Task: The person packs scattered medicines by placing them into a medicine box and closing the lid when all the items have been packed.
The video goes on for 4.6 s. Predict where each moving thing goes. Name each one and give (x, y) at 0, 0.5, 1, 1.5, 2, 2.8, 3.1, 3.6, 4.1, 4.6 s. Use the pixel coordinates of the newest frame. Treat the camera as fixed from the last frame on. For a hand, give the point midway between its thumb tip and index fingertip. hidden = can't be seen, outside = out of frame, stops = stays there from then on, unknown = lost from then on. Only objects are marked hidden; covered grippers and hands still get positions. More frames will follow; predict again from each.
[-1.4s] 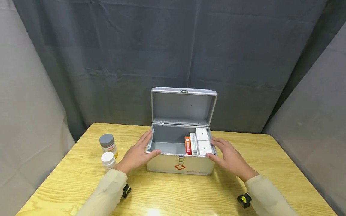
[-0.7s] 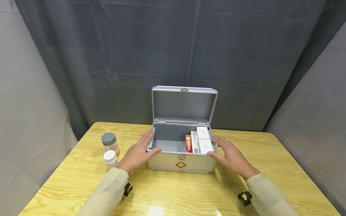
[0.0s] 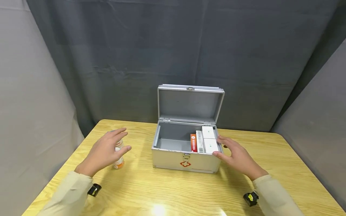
left hand: (135, 138) (114, 127) (118, 122) (115, 125) (121, 129) (124, 137) (124, 136) (123, 139) (123, 137) (123, 140)

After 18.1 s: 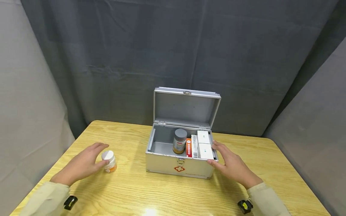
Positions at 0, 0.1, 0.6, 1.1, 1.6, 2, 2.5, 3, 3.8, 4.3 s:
small white pill bottle with orange label: (109, 162) (109, 162) (110, 161) (109, 163) (109, 163) (110, 163) (110, 162) (120, 148) (138, 133) hidden
left hand: (117, 152) (117, 152) (119, 153) (120, 155) (120, 156) (120, 155) (120, 155) (128, 147) (144, 130) unknown

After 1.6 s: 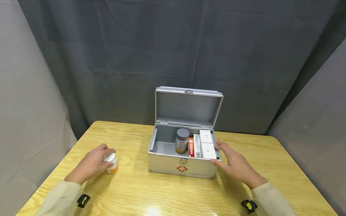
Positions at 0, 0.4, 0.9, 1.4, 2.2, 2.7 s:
small white pill bottle with orange label: (111, 163) (112, 163) (112, 163) (122, 149) (139, 134) hidden
left hand: (122, 157) (122, 156) (122, 156) (130, 148) (145, 131) unknown

